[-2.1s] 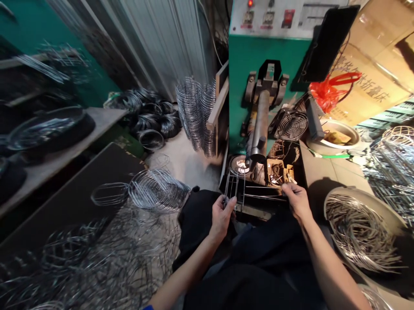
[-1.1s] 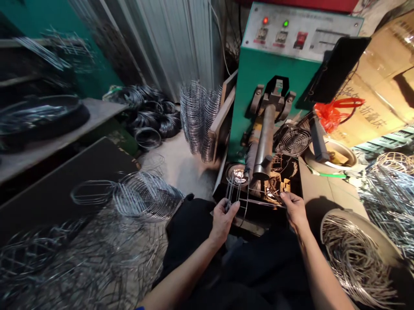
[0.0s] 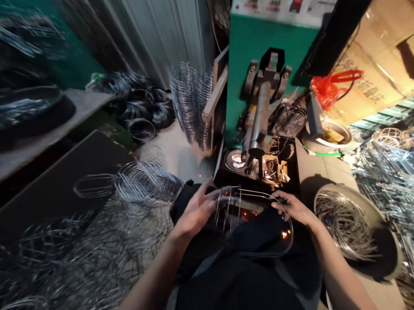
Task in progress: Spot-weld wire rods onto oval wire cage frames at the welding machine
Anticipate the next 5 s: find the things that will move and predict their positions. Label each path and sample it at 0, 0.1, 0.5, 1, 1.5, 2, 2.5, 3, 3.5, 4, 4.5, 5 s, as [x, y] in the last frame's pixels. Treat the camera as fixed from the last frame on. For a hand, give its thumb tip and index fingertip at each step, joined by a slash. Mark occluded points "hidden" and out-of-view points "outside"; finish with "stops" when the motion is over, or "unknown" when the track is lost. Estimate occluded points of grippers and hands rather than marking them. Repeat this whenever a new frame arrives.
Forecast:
oval wire cage frame with loop handle: [246, 217] [235, 218] [236, 220] [245, 185] [246, 179] [247, 178] [247, 179] [246, 173] [246, 170] [246, 175] [247, 233] [247, 232]
left hand: [215, 201]/[215, 180] [215, 209]/[216, 193] [227, 230]/[224, 215] [234, 188]/[228, 177] [238, 179]/[232, 171] [240, 176]/[234, 168] [239, 177]/[234, 172] [237, 171]/[233, 167] [239, 166]/[235, 163] [239, 172]/[235, 172] [233, 201]/[233, 194] [236, 188]/[239, 183]
right hand: [274, 204]/[272, 200] [269, 216]/[265, 207] [272, 209]/[276, 212] [279, 180]/[283, 188] [276, 173]/[275, 178] [277, 170]/[281, 177] [278, 177]/[280, 186] [271, 170]/[277, 179] [271, 166]/[278, 175] [283, 175]/[287, 169] [256, 198]/[257, 201] [262, 195]/[260, 185]

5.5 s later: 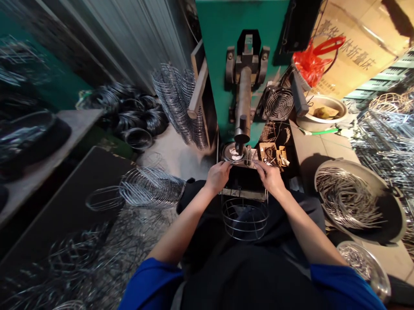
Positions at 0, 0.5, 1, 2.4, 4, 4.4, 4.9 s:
oval wire cage frame with loop handle: [245, 208] [246, 210] [248, 213] [248, 208] [244, 199] [237, 186] [230, 183]
left hand: [230, 166]/[232, 166] [226, 164]/[228, 167] [226, 163]/[228, 168] [224, 163]/[226, 168] [240, 216]/[227, 204] [236, 206]/[223, 196] [230, 200]/[218, 192]
right hand: [257, 166]/[252, 162] [256, 165]/[252, 159] [256, 163]/[250, 161] [253, 160]/[248, 156] [345, 256]/[346, 257] [339, 261]/[341, 262] [304, 195]/[299, 191]

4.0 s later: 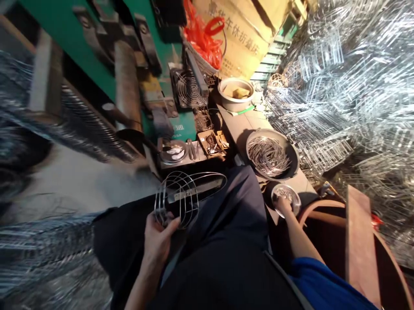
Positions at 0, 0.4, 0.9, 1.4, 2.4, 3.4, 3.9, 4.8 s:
oval wire cage frame with loop handle: [183, 198] [169, 188] [157, 190] [148, 184] [137, 170] [163, 192] [181, 211] [164, 191]
short metal wire piece: hidden hidden [223, 165] [166, 169] [158, 159] hidden hidden hidden
left hand: [180, 218]/[165, 212] [173, 210]/[155, 208] [164, 208]/[145, 207] [156, 203]/[138, 203] [147, 189]/[128, 188] [159, 219]/[146, 213] [192, 243]/[191, 234] [147, 200]/[152, 193]
right hand: [277, 198]/[279, 198] [277, 202]/[279, 202] [231, 170]/[228, 167] [175, 172]/[165, 173] [159, 156]/[166, 158] [268, 168]/[271, 169] [277, 202]/[279, 206] [204, 175]/[199, 175]

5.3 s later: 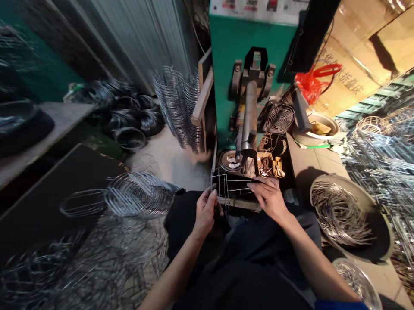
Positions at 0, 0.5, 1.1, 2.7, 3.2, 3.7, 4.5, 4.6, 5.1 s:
oval wire cage frame with loop handle: [230, 189] [223, 177] [224, 173] hidden hidden hidden hidden hidden hidden
oval wire cage frame with loop handle: hidden hidden hidden hidden hidden [232, 203] [229, 193] [230, 193] [237, 182]
short metal wire piece: [248, 183] [242, 171] [245, 167] hidden hidden hidden hidden hidden hidden
left hand: [216, 190]/[217, 186] [210, 180]/[211, 176] [209, 169]/[211, 171] unknown
right hand: [254, 191]/[246, 186] [247, 177]/[240, 175] [249, 168]/[246, 169] [353, 227]/[352, 227] [332, 218]/[334, 218] unknown

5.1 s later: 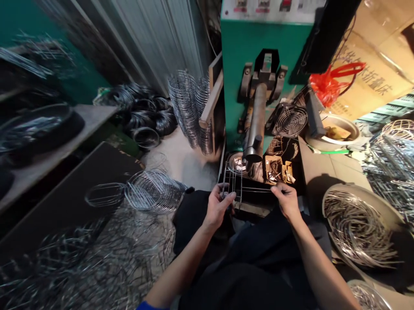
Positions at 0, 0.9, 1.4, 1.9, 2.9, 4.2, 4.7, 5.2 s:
oval wire cage frame with loop handle: [242, 186] [246, 175] [246, 174] [246, 174] [243, 181] [236, 185] [238, 188] [241, 184]
thin curved wire rod: [256, 189] [258, 178] [259, 176] [258, 177] hidden hidden hidden hidden
left hand: [235, 193]/[228, 186] [239, 179]/[232, 174] [240, 175]/[234, 171] [240, 174]/[234, 171] [235, 181]/[232, 180] [233, 192]/[221, 192] [230, 189]/[226, 185] [234, 187]/[229, 183]
right hand: [271, 187]/[281, 197] [273, 175]/[283, 184] [274, 173]/[284, 182] [274, 173]/[285, 182] [278, 181]/[282, 190] [269, 189]/[278, 198] [271, 184]/[281, 193] [269, 180]/[279, 191]

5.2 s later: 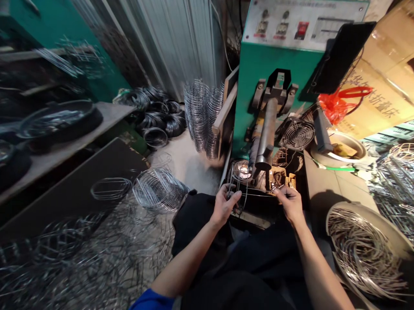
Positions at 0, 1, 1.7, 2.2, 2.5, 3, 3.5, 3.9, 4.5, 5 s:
oval wire cage frame with loop handle: [246, 191] [252, 181] [251, 182] [251, 187] [252, 187] [248, 192] [246, 200] [248, 201] [249, 198] [250, 193]
thin curved wire rod: hidden hidden hidden hidden hidden [405, 244] [308, 196] [272, 196] [268, 192] [268, 188]
left hand: [241, 192]/[234, 188] [247, 181]/[242, 179] [247, 180]/[241, 178] [251, 184]/[244, 179] [250, 187]/[242, 183] [246, 199]/[237, 192] [238, 201]/[234, 196] [238, 204]/[235, 198] [241, 203]/[236, 196] [243, 196]/[237, 190]
right hand: [275, 190]/[283, 201] [280, 182]/[289, 193] [280, 182]/[288, 192] [337, 223]/[338, 223] [348, 250]/[348, 249] outside/[408, 238] [322, 202]/[320, 208] [290, 198]/[297, 211] [286, 194]/[295, 208] [285, 188]/[291, 198]

